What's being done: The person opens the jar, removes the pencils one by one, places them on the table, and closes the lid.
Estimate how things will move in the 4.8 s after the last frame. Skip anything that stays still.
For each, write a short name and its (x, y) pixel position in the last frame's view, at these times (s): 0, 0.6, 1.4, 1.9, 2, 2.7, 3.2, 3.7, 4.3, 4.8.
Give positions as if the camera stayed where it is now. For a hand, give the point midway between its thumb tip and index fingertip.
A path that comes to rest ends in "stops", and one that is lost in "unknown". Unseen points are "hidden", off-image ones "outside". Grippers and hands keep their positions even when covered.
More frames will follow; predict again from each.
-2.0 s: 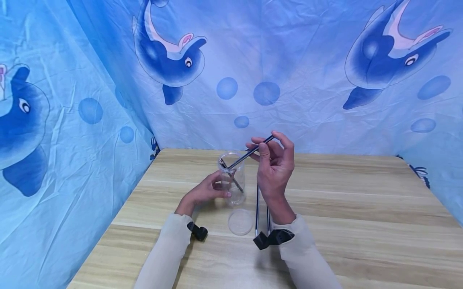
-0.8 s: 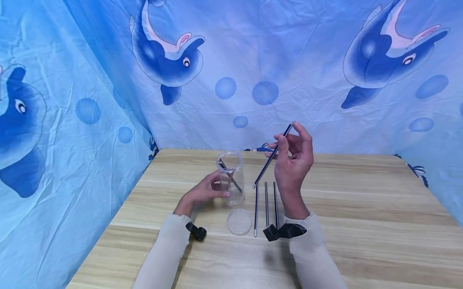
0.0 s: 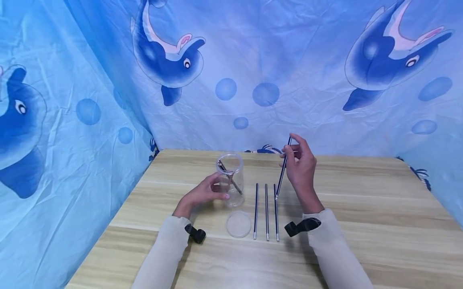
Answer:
dark blue striped pencil: (284, 168) (283, 190) (285, 205) (285, 207) (286, 209) (284, 212) (284, 213) (283, 215) (281, 202) (281, 202)
right hand: (285, 139) (278, 162) (278, 180) (278, 183) (278, 184) (277, 188) (277, 189) (277, 188) (267, 157) (227, 165)

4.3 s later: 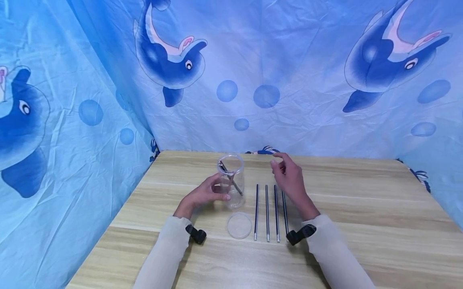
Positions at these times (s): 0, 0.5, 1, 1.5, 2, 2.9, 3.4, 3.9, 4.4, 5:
red striped pencil: hidden hidden hidden hidden (234, 186) (234, 176) (237, 170) (239, 164) (241, 159) (248, 155)
right hand: (268, 158) (228, 166) (222, 172) (222, 174) (223, 173) (227, 166) (233, 154) (238, 147) (248, 139) (256, 139)

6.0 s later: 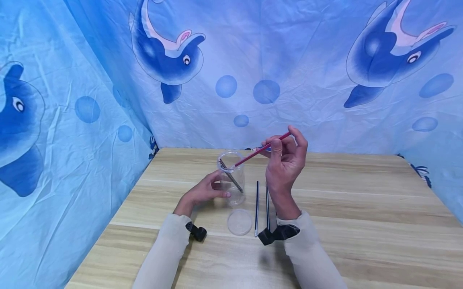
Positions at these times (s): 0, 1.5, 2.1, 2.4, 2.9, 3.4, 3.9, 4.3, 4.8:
red striped pencil: (262, 149) (279, 181) (287, 194) (294, 196) (296, 202) (296, 206) (294, 208) stops
right hand: (280, 133) (272, 142) (277, 163) (282, 166) (286, 174) (287, 179) (285, 185) stops

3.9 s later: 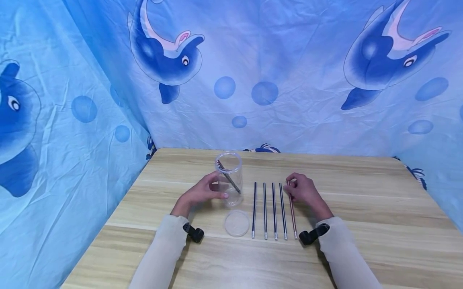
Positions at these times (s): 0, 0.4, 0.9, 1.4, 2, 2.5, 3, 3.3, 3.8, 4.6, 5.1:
right hand: (283, 186) (283, 187) (283, 187) (283, 187) (283, 185) (275, 170) (242, 163) (228, 162) (215, 170) (210, 170) (210, 176)

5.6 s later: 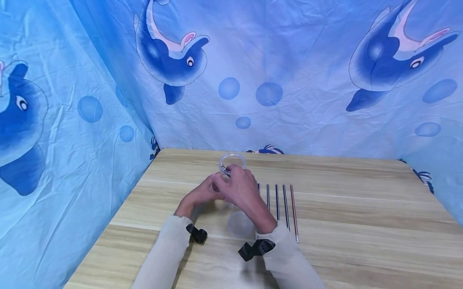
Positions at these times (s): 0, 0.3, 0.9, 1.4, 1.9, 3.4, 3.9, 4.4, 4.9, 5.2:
red striped pencil: hidden (226, 171) (224, 167) (227, 162) (230, 158) (240, 155) (245, 153) (249, 152) (253, 150) (257, 149)
right hand: (216, 175) (216, 171) (219, 168) (221, 163) (223, 159) (242, 140) (253, 139) (259, 137) (270, 135) (278, 134)

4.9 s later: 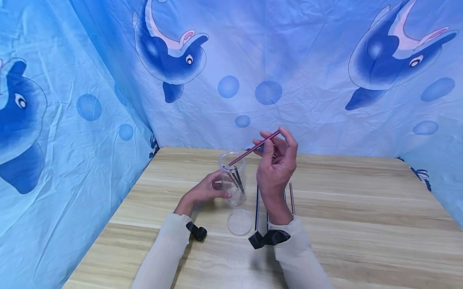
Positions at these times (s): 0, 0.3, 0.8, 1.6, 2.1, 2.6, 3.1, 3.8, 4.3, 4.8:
red striped pencil: (253, 149) (256, 148) (267, 147) (294, 156) (292, 178) (301, 188) (304, 202) (305, 207) (304, 211) (303, 210)
right hand: (270, 133) (278, 133) (290, 132) (314, 130) (293, 145) (294, 160) (296, 173) (300, 181) (298, 185) (298, 186)

